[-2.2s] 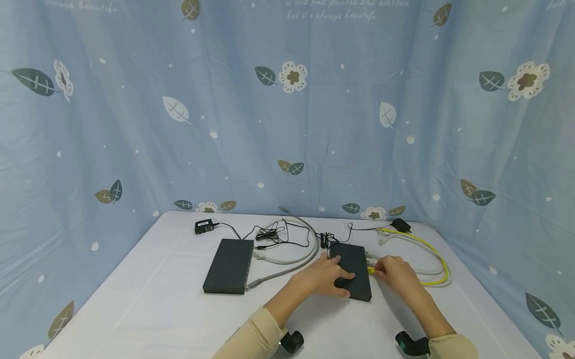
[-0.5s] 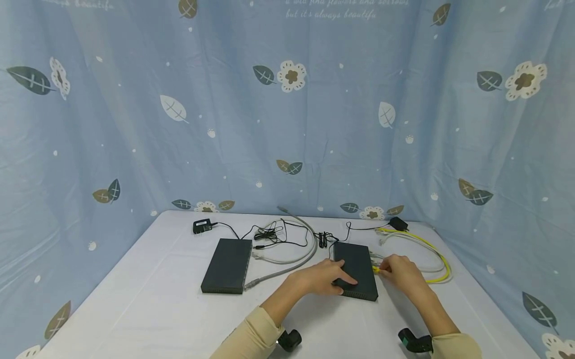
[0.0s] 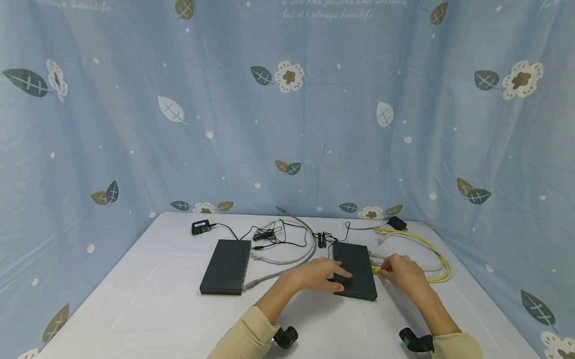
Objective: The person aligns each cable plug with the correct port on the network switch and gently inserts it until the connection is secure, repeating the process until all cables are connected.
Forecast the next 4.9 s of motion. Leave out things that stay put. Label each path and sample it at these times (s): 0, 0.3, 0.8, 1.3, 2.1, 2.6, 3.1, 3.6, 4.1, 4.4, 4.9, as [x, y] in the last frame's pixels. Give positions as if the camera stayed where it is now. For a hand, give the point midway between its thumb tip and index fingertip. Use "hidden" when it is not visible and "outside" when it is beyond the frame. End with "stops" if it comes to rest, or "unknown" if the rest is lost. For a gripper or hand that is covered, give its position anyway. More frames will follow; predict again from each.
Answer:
left hand: [348, 287] [340, 276] [311, 259] [274, 247] [242, 252] [242, 261] stops
right hand: [382, 277] [381, 276] [382, 276] [382, 276] [382, 276] [382, 276] [382, 276] [378, 270] [350, 257] [336, 256] [312, 256]

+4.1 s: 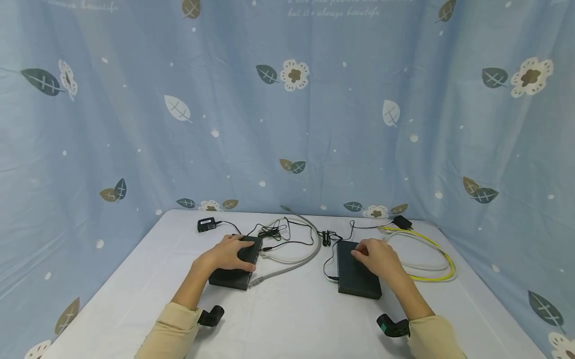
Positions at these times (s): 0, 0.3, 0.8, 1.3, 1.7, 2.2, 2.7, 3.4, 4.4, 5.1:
right hand: [355, 256] [341, 255] [316, 254] [304, 251] [291, 251] [279, 247] [278, 252] [280, 254] [279, 246] [278, 248]

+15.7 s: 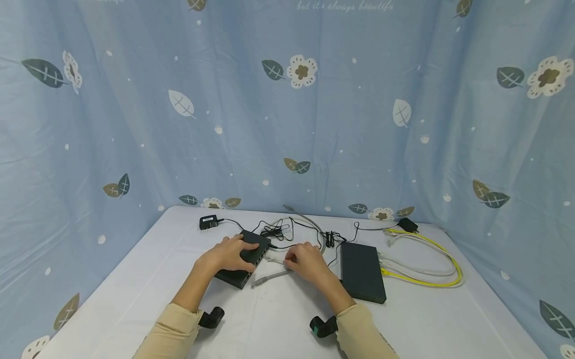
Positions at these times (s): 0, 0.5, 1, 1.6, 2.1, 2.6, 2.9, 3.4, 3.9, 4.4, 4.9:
white ethernet cable: [282, 262] [280, 262] [280, 262] [280, 260] [282, 258] [282, 256] [283, 256] [283, 255] [283, 254] stops

